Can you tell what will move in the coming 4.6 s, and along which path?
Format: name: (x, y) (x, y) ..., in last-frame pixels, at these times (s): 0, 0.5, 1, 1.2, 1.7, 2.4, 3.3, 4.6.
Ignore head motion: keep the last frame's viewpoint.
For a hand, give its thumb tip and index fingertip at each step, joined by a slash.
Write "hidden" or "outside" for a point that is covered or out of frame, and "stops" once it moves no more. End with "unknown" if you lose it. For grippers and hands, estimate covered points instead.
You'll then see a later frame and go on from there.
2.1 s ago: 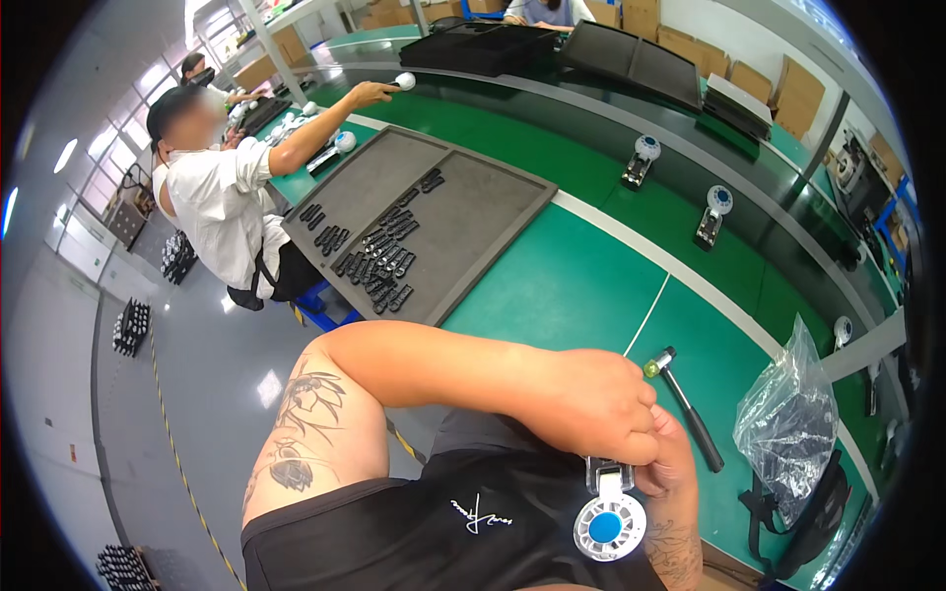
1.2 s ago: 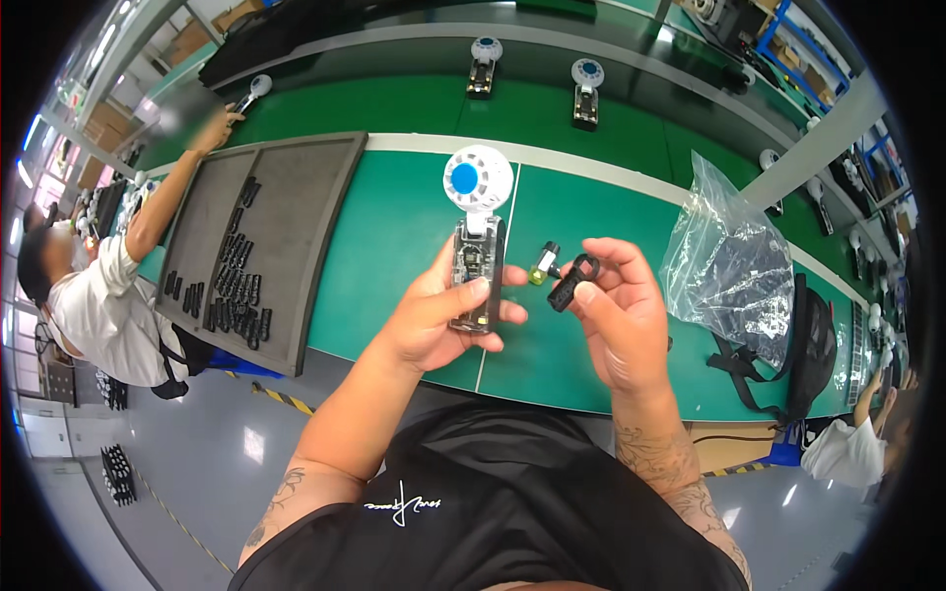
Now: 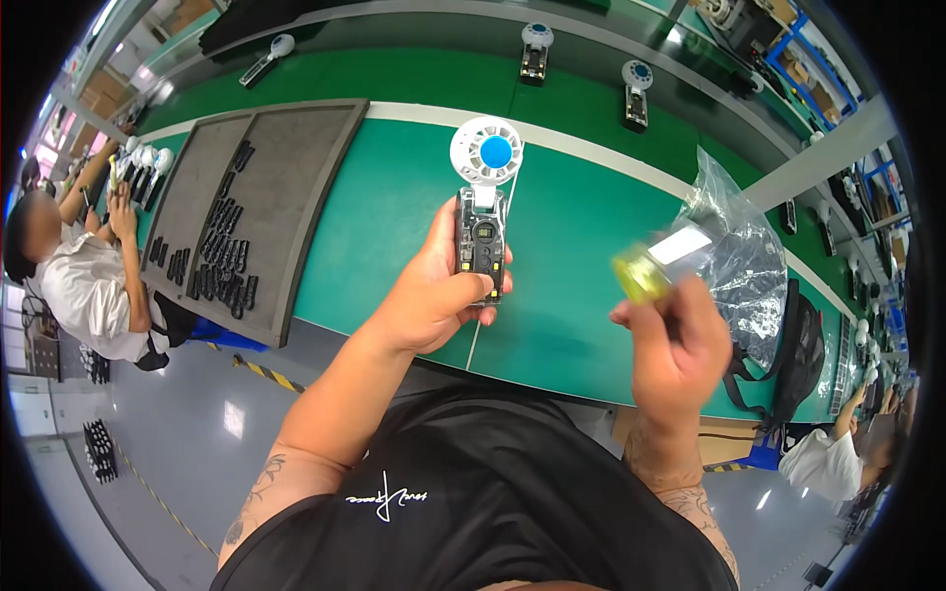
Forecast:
small mallet with yellow tip and black handle: (668, 288) (597, 327) (562, 295) (576, 291) (588, 268) (582, 268) (592, 273) (592, 273)
handheld fan with white head and black body: (483, 210) (501, 211) (492, 208) (515, 218) (457, 211) (475, 196) (345, 199) (521, 63)
black plastic cover with ring opening: (483, 248) (496, 255) (488, 256) (501, 269) (462, 271) hidden hidden hidden
left hand: (481, 290)/(478, 201) (497, 299)/(495, 207) (490, 297)/(486, 209) (505, 300)/(505, 215) (460, 249)/(472, 213) (468, 265)/(481, 218) (540, 191)/(553, 188) (546, 184)/(557, 173)
right hand: (632, 313)/(639, 265) (570, 288)/(557, 259) (576, 303)/(555, 262) (588, 280)/(564, 246) (591, 281)/(578, 255) (577, 277)/(572, 254) (592, 271)/(589, 238) (581, 153)/(581, 116)

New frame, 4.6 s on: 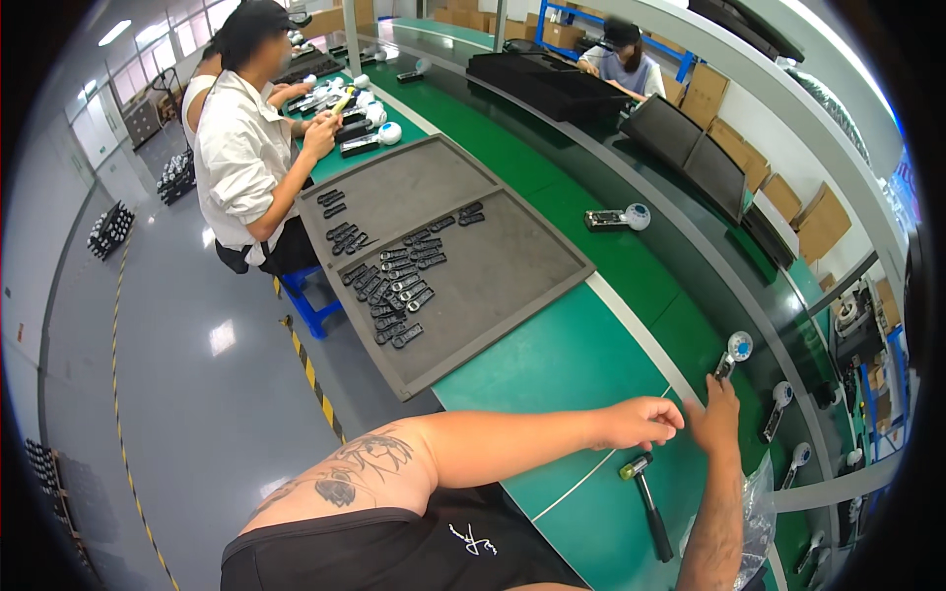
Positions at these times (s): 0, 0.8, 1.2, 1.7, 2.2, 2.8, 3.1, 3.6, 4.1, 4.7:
small mallet with yellow tip and black handle: (649, 505) (670, 481) (673, 476) (725, 461) (666, 461) (711, 545) (720, 544) (637, 442) (719, 559) (713, 565)
handheld fan with white head and black body: (732, 359) (785, 420) stops
left hand: (670, 429)/(680, 425) (661, 449)/(669, 440) (660, 449)/(674, 438) (630, 328)/(666, 352) (633, 331)/(664, 357) (657, 368)/(660, 388) (637, 341)/(662, 373) (629, 327)/(677, 348) stops
right hand: (694, 409)/(713, 383) (657, 482)/(664, 472) (665, 482)/(668, 468) (680, 492)/(686, 476) (676, 489)/(683, 471) (728, 499)/(723, 471) (697, 487)/(683, 478) (645, 495)/(653, 500) (713, 520)/(689, 517) (717, 530)/(693, 524)

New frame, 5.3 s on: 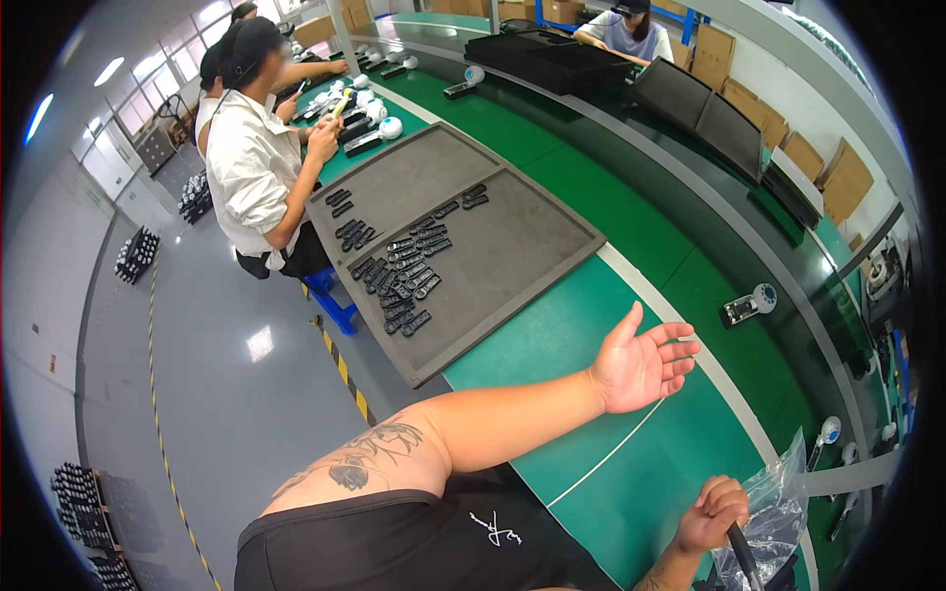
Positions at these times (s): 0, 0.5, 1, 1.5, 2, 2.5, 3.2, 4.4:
small mallet with yellow tip and black handle: (743, 554) (737, 559) (679, 418) (662, 426) (653, 443) (656, 446) (672, 458) (658, 446)
left hand: (637, 300)/(688, 324) (640, 303)/(686, 328) (633, 303)/(677, 322) (647, 305)/(687, 328) (682, 372)/(684, 375) (668, 406)/(677, 390) (654, 453)/(686, 426) (678, 403)/(683, 399)
right hand: (745, 509)/(715, 514) (740, 504)/(713, 513) (684, 466)/(688, 479) (669, 468)/(678, 451) (661, 469)/(671, 451) (658, 465)/(667, 451) (656, 469)/(661, 461) (661, 467)/(669, 444)

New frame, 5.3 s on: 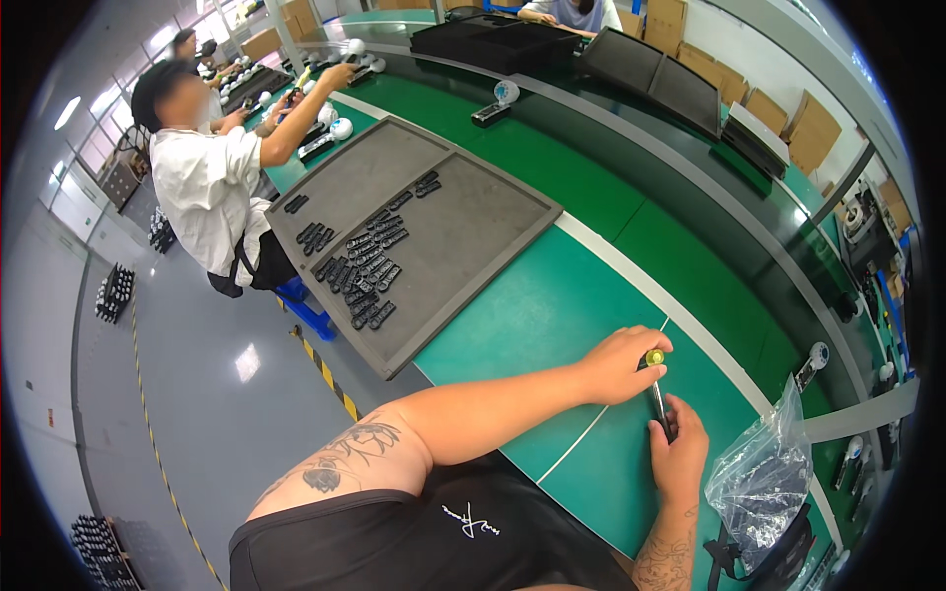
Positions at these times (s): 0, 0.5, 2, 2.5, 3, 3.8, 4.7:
left hand: (655, 372)/(664, 349) (666, 373)/(681, 341) (661, 377)/(667, 370) (660, 378)/(666, 373) (664, 376)/(667, 370) (659, 382)/(668, 372) (670, 380)/(676, 375)
right hand: (658, 430)/(667, 402) (667, 429)/(675, 408) (658, 437)/(663, 421) (657, 436)/(663, 421) (661, 435)/(665, 422) (653, 436)/(658, 421) (656, 423)/(662, 400)

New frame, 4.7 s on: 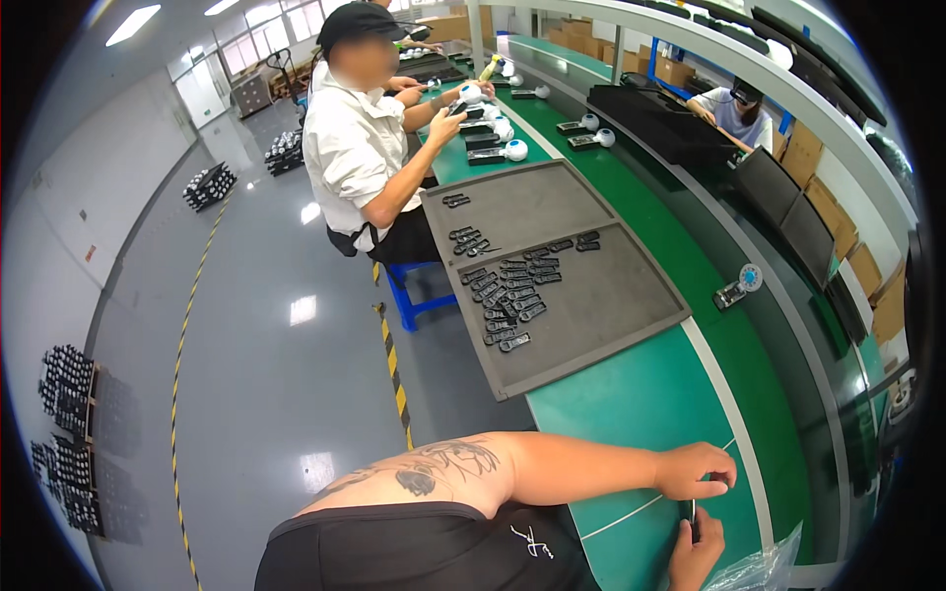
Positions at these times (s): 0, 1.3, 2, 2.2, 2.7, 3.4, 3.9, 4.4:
small mallet with yellow tip and black handle: (693, 514) (704, 504) (707, 508) (702, 505) (703, 503) (690, 488) stops
handheld fan with white head and black body: (591, 140) (591, 140) (591, 140) (591, 140) (591, 140) (591, 140) (591, 140) (629, 164)
left hand: (716, 489)/(721, 486) (695, 477)/(704, 480) (697, 494)/(710, 492) (694, 492)/(708, 490) (694, 489)/(707, 488) (698, 330)/(700, 325) (606, 190)/(603, 176) (615, 185)/(607, 180)
right hand: (682, 523)/(695, 505) (673, 515)/(681, 499) (675, 518)/(683, 500) (677, 515)/(683, 497) (674, 515)/(682, 496) (677, 514)/(688, 500) (662, 514)/(681, 502) (659, 511)/(679, 499)

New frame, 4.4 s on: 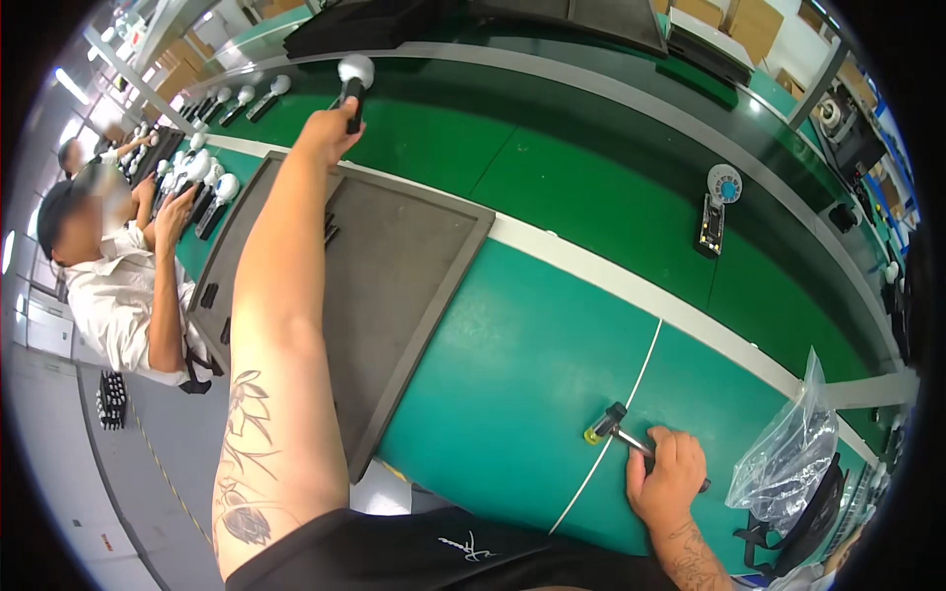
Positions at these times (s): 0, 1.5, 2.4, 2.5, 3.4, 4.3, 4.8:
small mallet with yellow tip and black handle: (640, 448) (640, 448) (640, 448) (640, 448) (650, 434) outside (658, 491)
handheld fan with white head and black body: (352, 93) (633, 572) (636, 546) (636, 541) (648, 540) (633, 490) (631, 514)
black plastic cover with ring opening: hidden hidden (688, 512) (685, 517) (586, 466) (596, 482) (584, 477)
left hand: (360, 125)/(351, 124) (619, 522)/(622, 521) (583, 501)/(601, 430) (585, 503)/(600, 431) (586, 506)/(608, 425) (595, 517)/(617, 439) (590, 501)/(609, 443)
right hand: (640, 455)/(654, 435) (643, 483)/(626, 464) (697, 525)/(711, 478) (691, 529)/(707, 482) (650, 441)/(663, 423) (652, 540)/(658, 532) (669, 499)/(675, 483)

